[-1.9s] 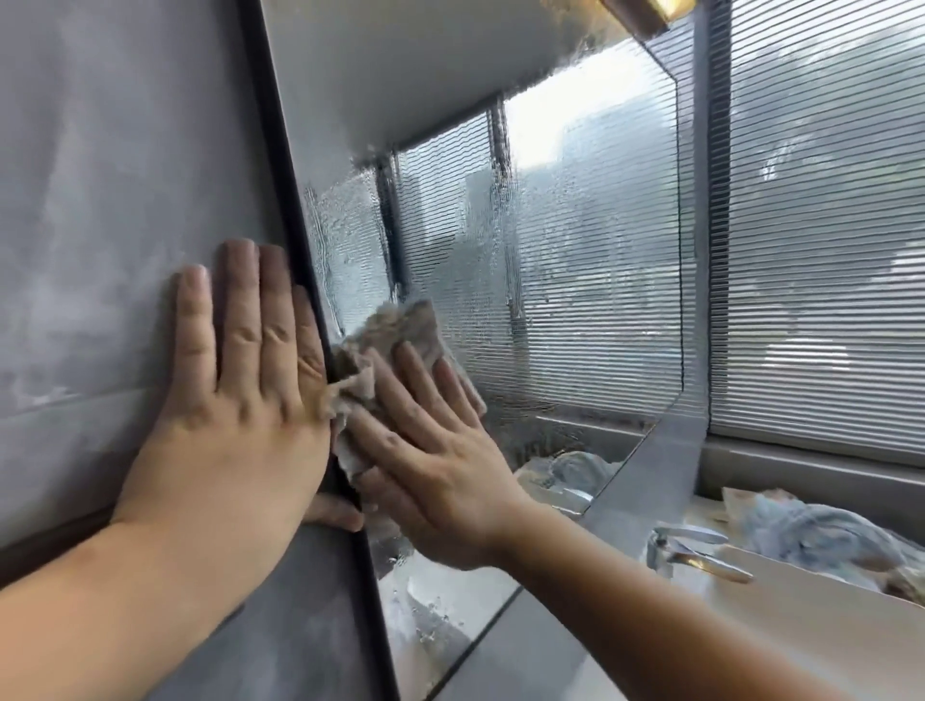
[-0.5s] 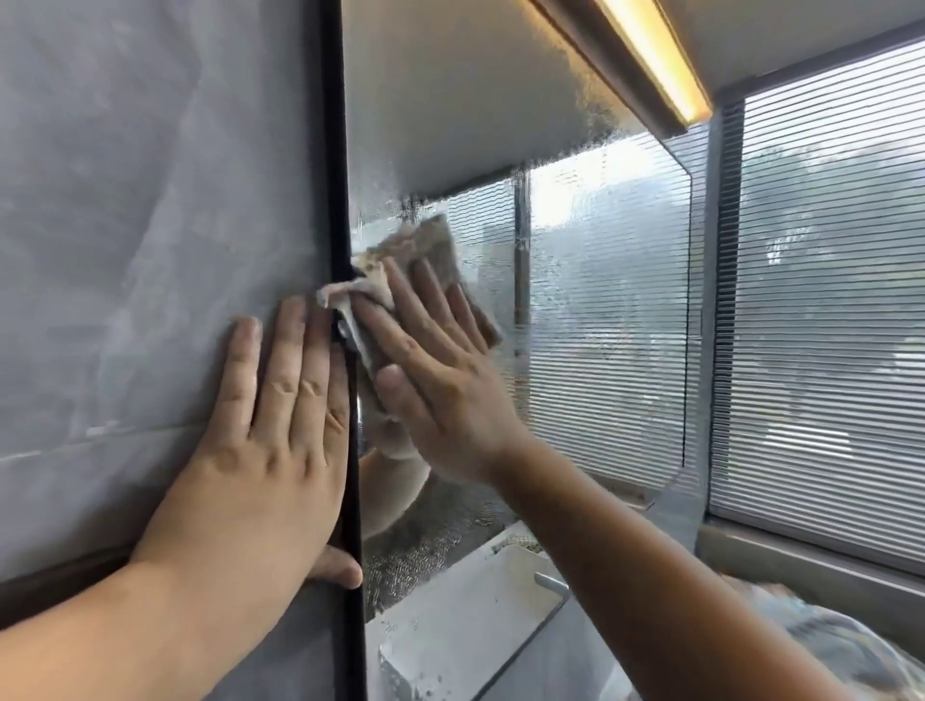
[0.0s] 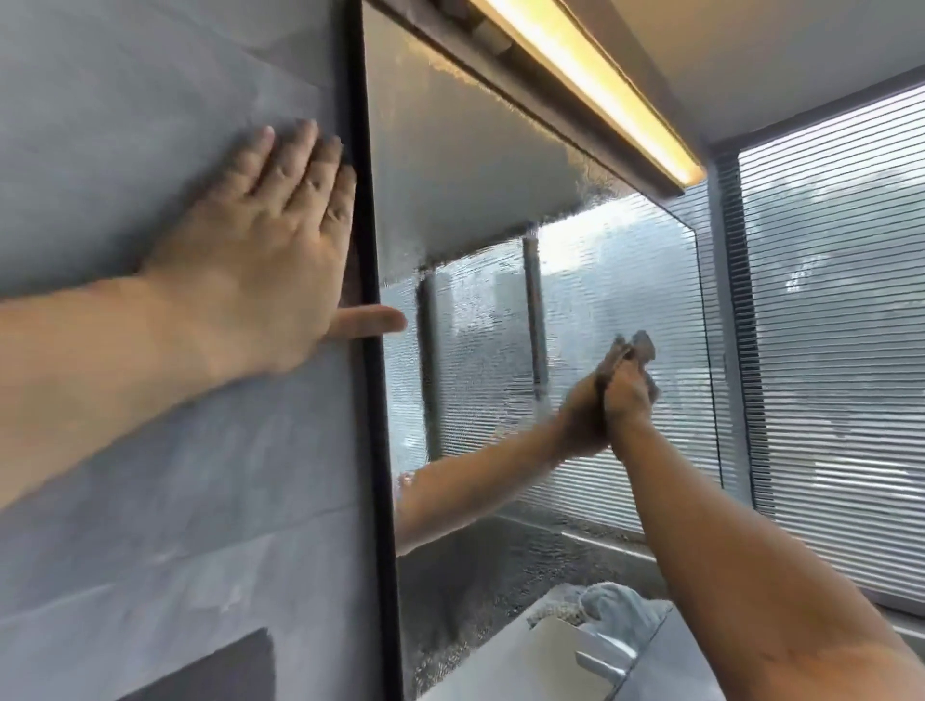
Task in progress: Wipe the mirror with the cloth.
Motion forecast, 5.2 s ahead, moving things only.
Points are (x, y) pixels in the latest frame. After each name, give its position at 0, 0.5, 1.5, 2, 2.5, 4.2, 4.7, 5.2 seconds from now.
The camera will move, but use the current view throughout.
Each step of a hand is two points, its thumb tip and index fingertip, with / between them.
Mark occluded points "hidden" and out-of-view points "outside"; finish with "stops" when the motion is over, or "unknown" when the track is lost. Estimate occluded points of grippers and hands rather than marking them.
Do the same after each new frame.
grey cleaning cloth: (549, 312) (611, 269) (559, 167) (643, 359) (517, 146) hidden hidden (448, 88)
left hand: (415, 303)/(312, 180) (459, 285)/(367, 169) (413, 317)/(331, 146) unknown

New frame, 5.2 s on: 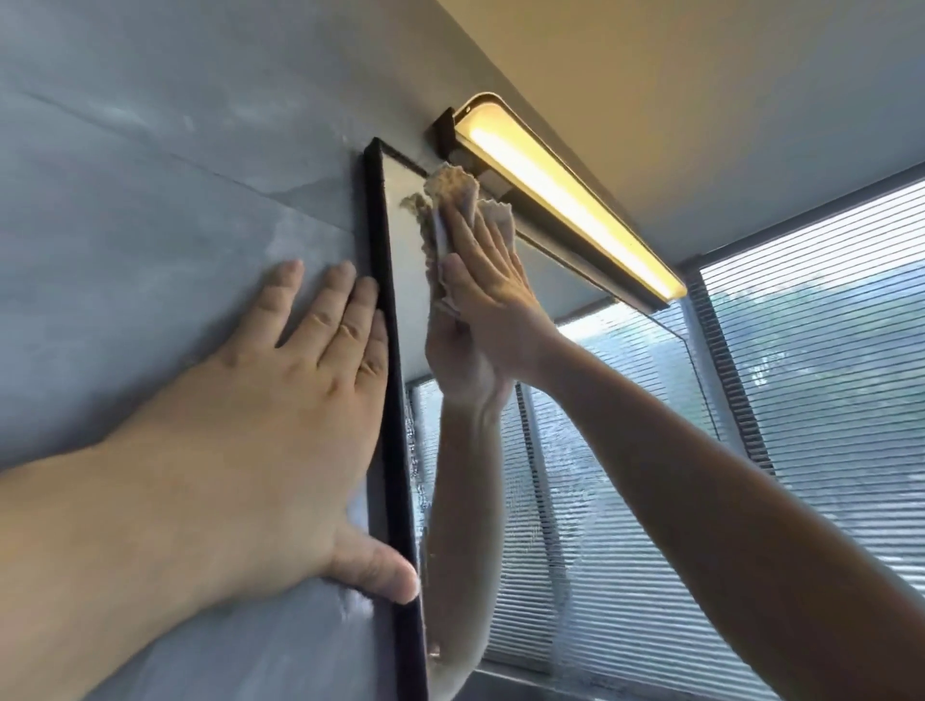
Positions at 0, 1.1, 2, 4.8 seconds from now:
grey cleaning cloth: (465, 224) hidden (412, 180) (539, 402)
left hand: (451, 543)/(356, 289) (645, 454)/(658, 459) (434, 566)/(387, 296) (423, 560)/(355, 283)

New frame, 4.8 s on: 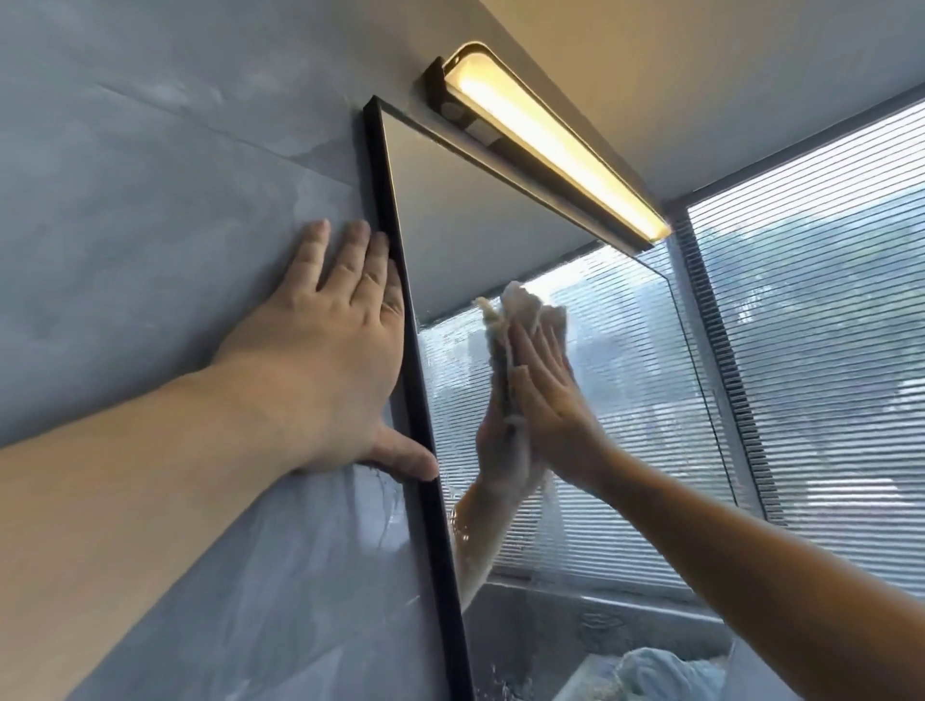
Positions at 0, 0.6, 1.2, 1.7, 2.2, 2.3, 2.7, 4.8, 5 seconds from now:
grey cleaning cloth: (528, 332) (584, 410) (640, 507) (497, 481) (655, 570) (639, 539) (534, 472) hidden (630, 506)
left hand: (440, 448)/(369, 233) (464, 568)/(398, 338) (483, 632)/(401, 380) (480, 626)/(404, 378) (479, 618)/(397, 380) (479, 619)/(397, 382) (482, 620)/(397, 378) (482, 636)/(399, 383) (481, 631)/(400, 384)
right hand: (517, 357)/(517, 307) (565, 428)/(573, 398) (626, 533)/(655, 492) (468, 542)/(467, 463) (635, 565)/(649, 554) (613, 543)/(630, 522) (524, 512)/(525, 447) unknown

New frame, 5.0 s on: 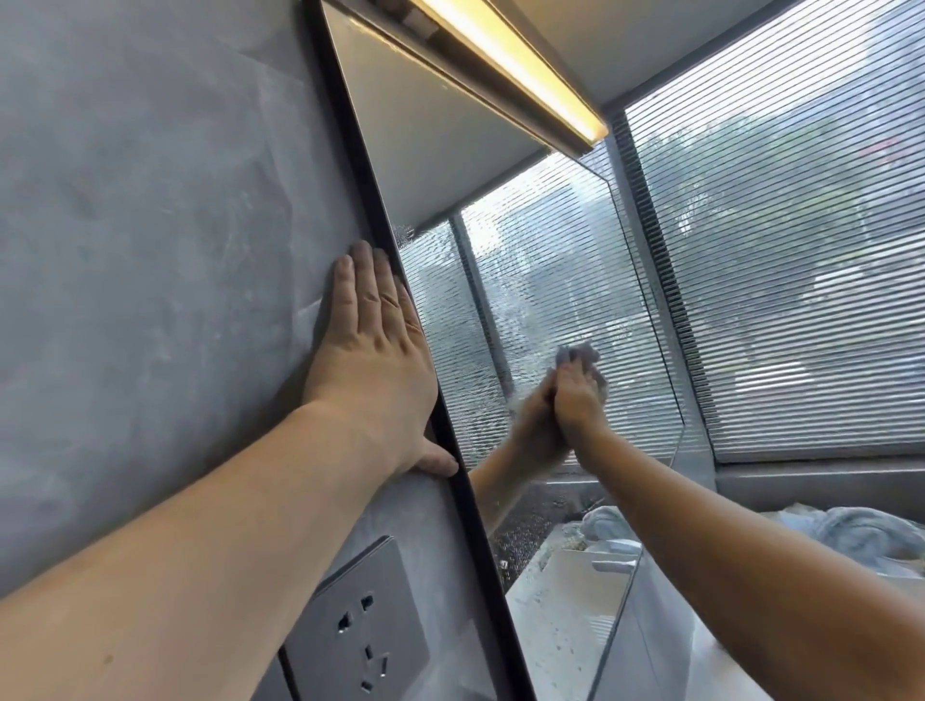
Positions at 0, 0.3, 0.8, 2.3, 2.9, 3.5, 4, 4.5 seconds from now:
grey cleaning cloth: (580, 369) (466, 308) (547, 349) (584, 558) (631, 519) (526, 318) (589, 387) (551, 339)
right hand: (561, 359)/(567, 345) (467, 353)/(459, 298) (528, 350)/(535, 324) (561, 604)/(575, 545) (618, 517)/(631, 501) (506, 348)/(505, 306) (569, 393)/(581, 380) (542, 361)/(536, 324)

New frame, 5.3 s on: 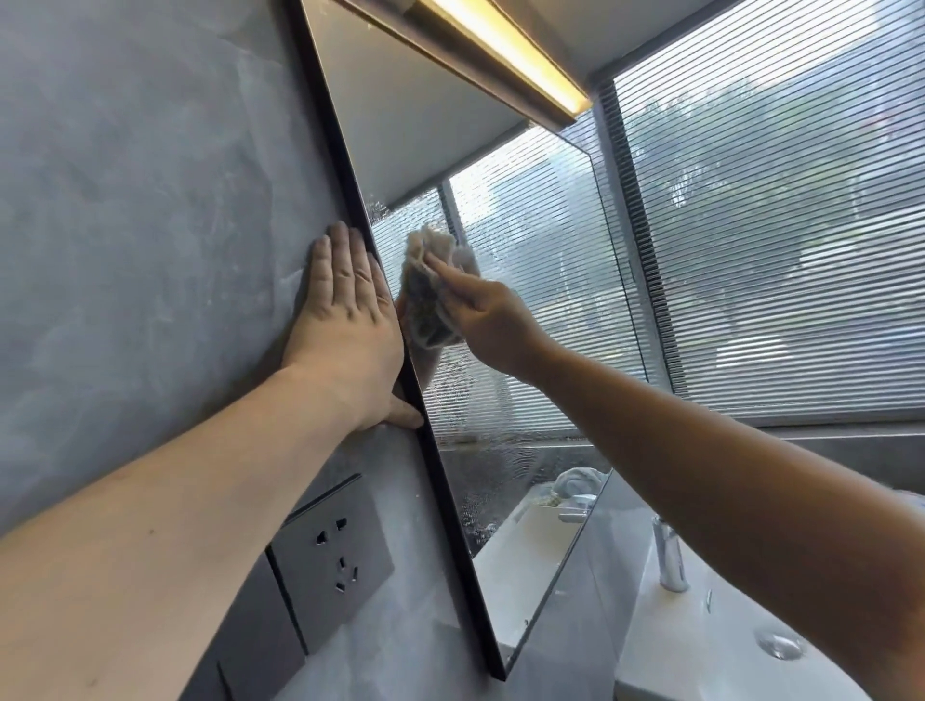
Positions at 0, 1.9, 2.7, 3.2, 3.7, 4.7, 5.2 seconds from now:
grey cleaning cloth: (439, 283) (541, 591) (551, 553) (575, 466) (592, 405) (448, 321) (492, 322)
left hand: (443, 402)/(354, 237) (451, 419)/(354, 253) (453, 410)/(355, 243) (449, 406)/(353, 242) (445, 411)/(357, 242) (446, 400)/(352, 235) (456, 375)/(361, 236)
right hand: (444, 296)/(428, 256) (492, 591)/(482, 586) (562, 536)/(556, 551) unknown

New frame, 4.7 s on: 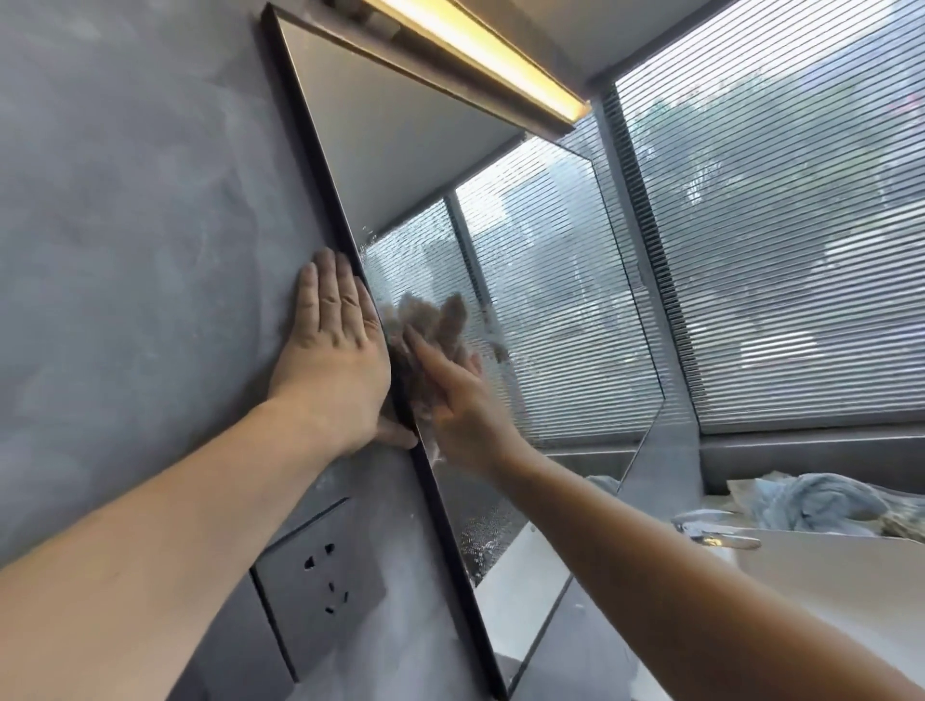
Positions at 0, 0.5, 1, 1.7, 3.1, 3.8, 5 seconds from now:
grey cleaning cloth: (438, 340) (481, 340) (481, 358) (452, 359) (429, 317) (387, 227) (330, 102)
left hand: (437, 419)/(337, 262) (445, 394)/(347, 262) (493, 329)/(462, 250) (430, 311)/(419, 304) (375, 328)/(319, 199) (366, 287)/(317, 172) (371, 209)/(313, 125)
right hand: (418, 379)/(404, 327) (494, 334)/(468, 302) (495, 324)/(463, 300) (476, 327)/(475, 350) (417, 320)/(413, 274) (367, 238)/(362, 180) (303, 103)/(305, 50)

